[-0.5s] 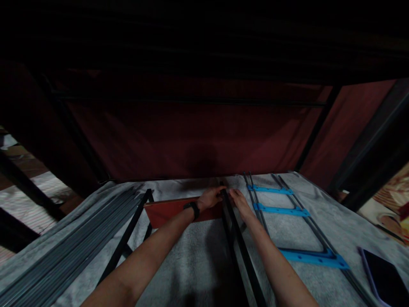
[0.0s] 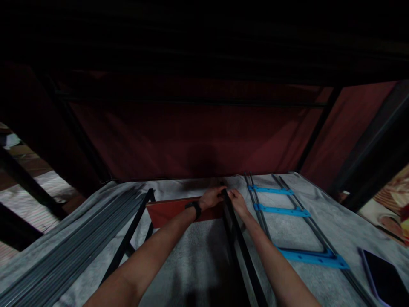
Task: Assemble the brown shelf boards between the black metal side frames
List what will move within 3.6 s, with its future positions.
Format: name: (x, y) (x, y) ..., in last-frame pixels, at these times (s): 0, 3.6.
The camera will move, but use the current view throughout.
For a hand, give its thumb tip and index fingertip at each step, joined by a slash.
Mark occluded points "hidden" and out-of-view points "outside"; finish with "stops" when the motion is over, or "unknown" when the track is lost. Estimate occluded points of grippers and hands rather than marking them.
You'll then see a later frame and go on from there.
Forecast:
brown shelf unit with black metal side frames: (187, 240) (184, 294)
left hand: (223, 199)/(228, 190) outside
right hand: (228, 191)/(228, 197) outside

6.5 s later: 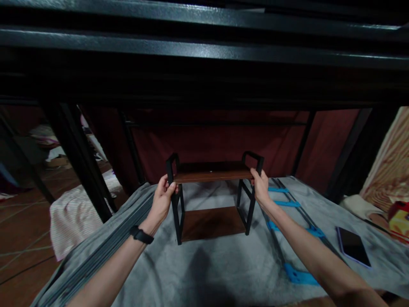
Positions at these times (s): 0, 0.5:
left hand: (178, 184)/(174, 176) (176, 196)/(174, 188)
right hand: (252, 168)/(250, 171) (258, 178)/(257, 179)

